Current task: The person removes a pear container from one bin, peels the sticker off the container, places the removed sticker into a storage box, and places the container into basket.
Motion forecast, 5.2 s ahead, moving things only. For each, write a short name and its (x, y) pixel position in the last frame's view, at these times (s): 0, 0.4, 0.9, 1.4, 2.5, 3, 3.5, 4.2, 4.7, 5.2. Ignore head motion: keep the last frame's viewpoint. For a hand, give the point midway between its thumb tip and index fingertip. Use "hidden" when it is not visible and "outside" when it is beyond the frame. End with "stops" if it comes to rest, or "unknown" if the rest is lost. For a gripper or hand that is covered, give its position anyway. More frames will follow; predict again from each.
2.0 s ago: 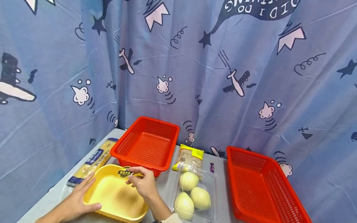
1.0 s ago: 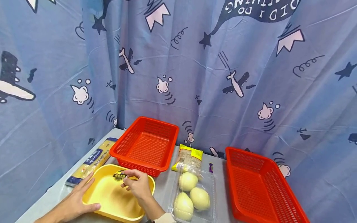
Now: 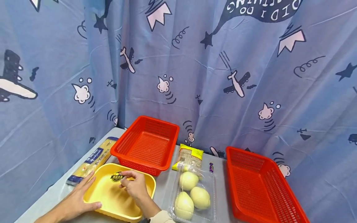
round black and gold sticker: (117, 177) (116, 179) (116, 185) (117, 187) (117, 189) stops
right hand: (127, 178) (126, 180) (126, 184) (127, 186) (131, 187) (131, 184) (132, 179) (137, 170) (144, 166) (158, 164)

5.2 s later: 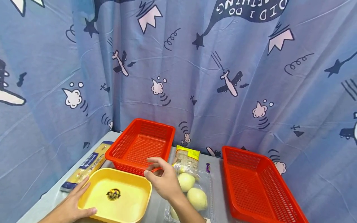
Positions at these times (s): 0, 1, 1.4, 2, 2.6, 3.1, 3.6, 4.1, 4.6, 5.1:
left hand: (100, 193) (100, 194) (100, 194) (100, 194) (100, 194) (100, 194) (100, 193) (100, 192) (101, 192) (103, 184)
right hand: (151, 165) (180, 166) (191, 167) (207, 169) (213, 177) (215, 181) (214, 183) stops

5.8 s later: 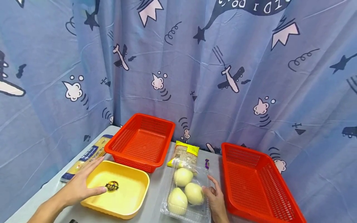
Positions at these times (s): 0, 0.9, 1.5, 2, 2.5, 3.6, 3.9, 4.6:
left hand: (113, 170) (137, 167) (155, 168) (169, 171) (181, 174) (188, 177) stops

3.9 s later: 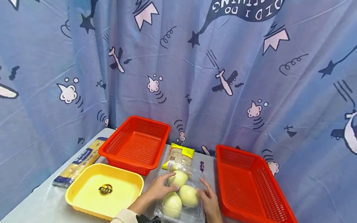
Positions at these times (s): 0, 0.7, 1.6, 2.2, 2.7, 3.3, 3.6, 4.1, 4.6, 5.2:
clear plastic container of pears: (181, 193) (181, 193) (183, 193) (184, 187) (180, 181) (174, 165) (170, 157) (161, 143) (154, 137) (146, 135)
left hand: (183, 180) (182, 180) (184, 178) (183, 172) (180, 167) (173, 151) (169, 144) (161, 131) (152, 125) (145, 125)
right hand: (205, 183) (204, 183) (205, 180) (206, 177) (203, 172) (197, 157) (193, 150) (183, 136) (174, 131) (165, 130)

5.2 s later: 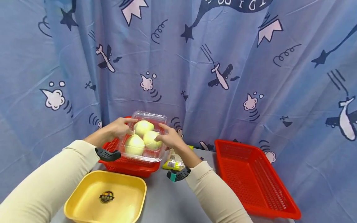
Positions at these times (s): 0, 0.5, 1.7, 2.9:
clear plastic container of pears: (143, 137) (139, 138) (136, 144) (136, 148)
left hand: (142, 127) (137, 129) (133, 136) (131, 144)
right hand: (163, 131) (158, 134) (155, 139) (151, 148)

